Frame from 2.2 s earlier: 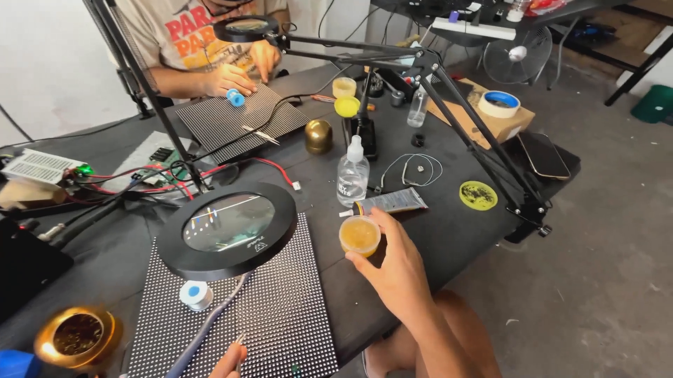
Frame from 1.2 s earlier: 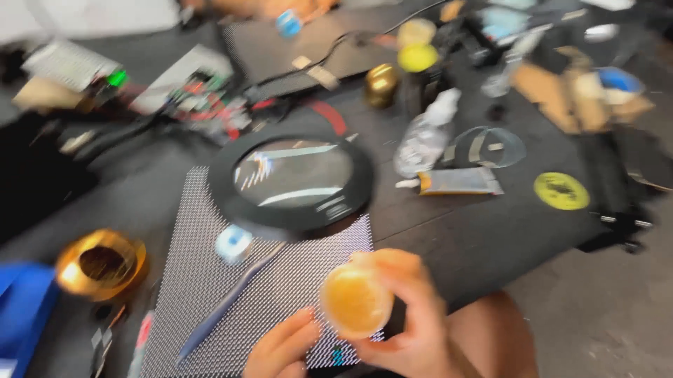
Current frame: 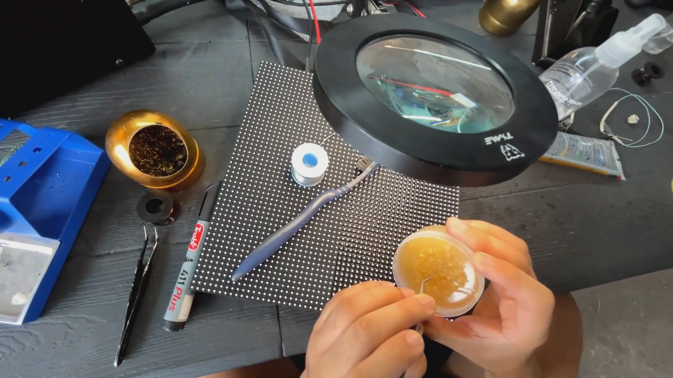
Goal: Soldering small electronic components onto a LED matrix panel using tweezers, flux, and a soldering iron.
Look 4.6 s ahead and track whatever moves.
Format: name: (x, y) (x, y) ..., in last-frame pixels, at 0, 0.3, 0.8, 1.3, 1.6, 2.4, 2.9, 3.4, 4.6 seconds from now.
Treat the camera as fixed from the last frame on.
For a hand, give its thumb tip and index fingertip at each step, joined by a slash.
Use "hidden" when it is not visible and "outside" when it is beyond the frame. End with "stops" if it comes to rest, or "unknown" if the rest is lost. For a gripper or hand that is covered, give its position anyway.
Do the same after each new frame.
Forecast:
clear plastic tub of amber flux: (439, 271) (439, 271) (462, 269) (530, 209) (513, 204) stops
silver curved tweezers: (419, 329) (419, 328) (398, 338) (423, 361) (421, 343) (413, 321) (410, 319) (407, 324) (409, 314)
left hand: (416, 336)/(410, 347) (414, 335)/(408, 347) (401, 362)/(377, 355) (431, 370)/(417, 357) (433, 357)/(417, 338) (417, 320)/(408, 318) (409, 322)/(404, 321) (399, 324)/(402, 324) (401, 316)/(401, 316)
right hand: (417, 317)/(482, 263) (417, 317)/(481, 265) (444, 316)/(502, 240) (506, 229)/(561, 180) (577, 311)/(562, 303) (444, 333)/(488, 350) (441, 329)/(477, 352) (459, 328)/(491, 349) (465, 308)/(487, 337)

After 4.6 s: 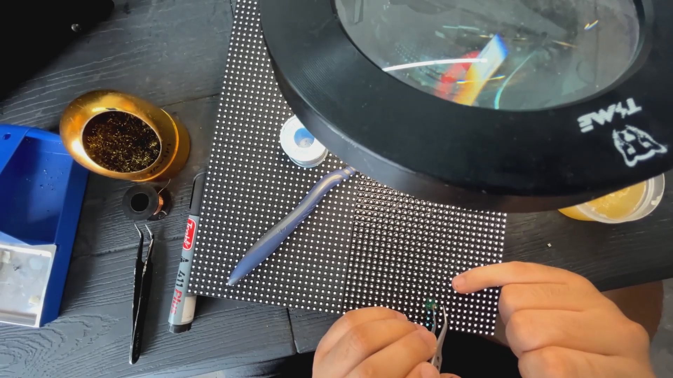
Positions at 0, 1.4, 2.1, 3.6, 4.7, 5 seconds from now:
silver curved tweezers: (439, 349) (434, 346) (432, 346) (419, 343) (415, 349) (410, 353)
left hand: (426, 359)/(428, 344) (421, 358)/(426, 344) (421, 352)/(424, 345) (429, 346)/(393, 339) stops
right hand: (520, 361)/outside (520, 361)/outside (519, 360)/outside (531, 355)/(551, 374) (501, 361)/outside (470, 358)/outside

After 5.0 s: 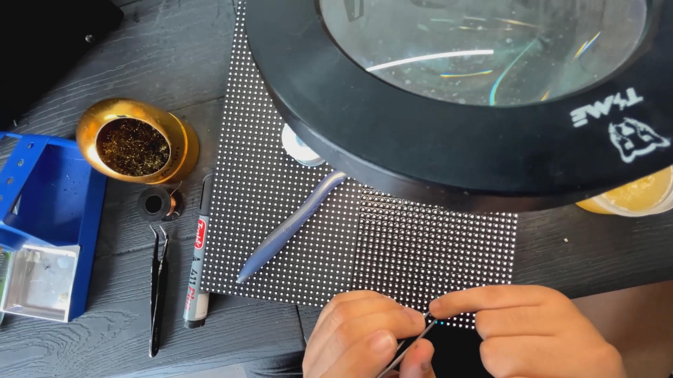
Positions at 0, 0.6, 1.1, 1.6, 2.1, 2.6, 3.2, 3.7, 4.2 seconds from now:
left hand: (416, 349)/(384, 336) (395, 367)/(357, 355) (407, 358)/(371, 348) (427, 352)/(388, 344) (426, 356)/(391, 344) (422, 355)/(387, 343) (423, 357)/(388, 346) (424, 352)/(390, 338) (426, 353)/(389, 345)
right hand: (470, 358)/outside (503, 361)/outside (542, 369)/outside (539, 369)/outside (544, 372)/outside (545, 373)/outside (544, 372)/outside stops

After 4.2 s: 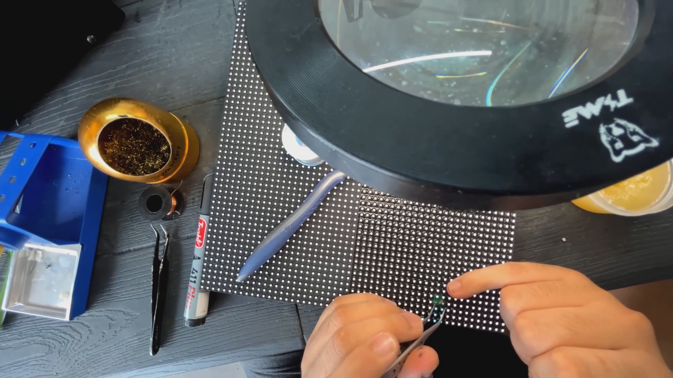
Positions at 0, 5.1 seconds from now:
silver curved tweezers: (410, 350) outside
left hand: (425, 350)/(388, 342) outside
right hand: (538, 366)/outside (391, 196)/(381, 181)

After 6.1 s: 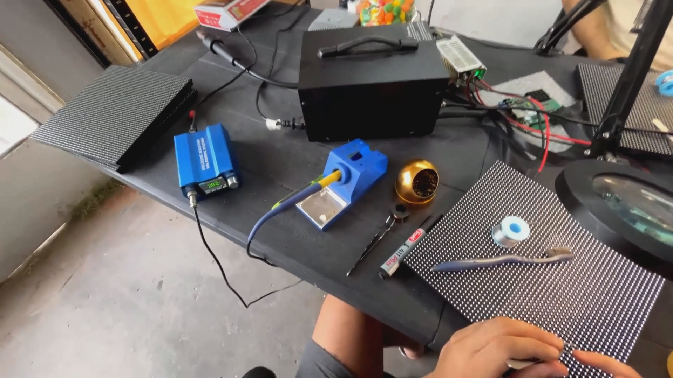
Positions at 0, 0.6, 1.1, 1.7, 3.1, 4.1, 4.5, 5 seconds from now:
clear plastic tub of amber flux: (669, 366) (669, 366) (669, 366) (669, 366) outside outside outside outside
silver curved tweezers: (522, 364) (538, 360) (548, 357) (567, 358) outside (635, 372) (579, 363) (583, 348)
left hand: (567, 365)/(556, 353) (562, 369)/(554, 355) (557, 373)/(553, 352) (576, 368)/(570, 355) outside outside/(622, 376) (576, 372)/(564, 368) (579, 354)/(581, 357)

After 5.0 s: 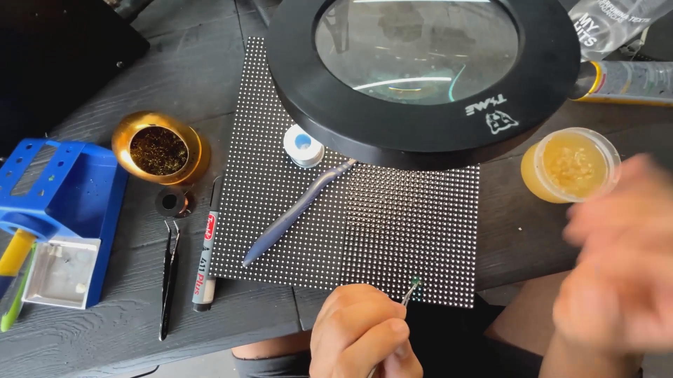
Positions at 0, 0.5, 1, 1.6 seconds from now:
silver curved tweezers: (401, 313) (394, 310) (378, 316) (341, 325)
left hand: (396, 333)/(403, 325) (392, 326)/(399, 319) (366, 337)/(373, 331) (342, 335)/(342, 321)
right hand: (590, 273)/(590, 255) (454, 340)/(507, 359) (436, 350)/(481, 365) (508, 370)/(490, 372)

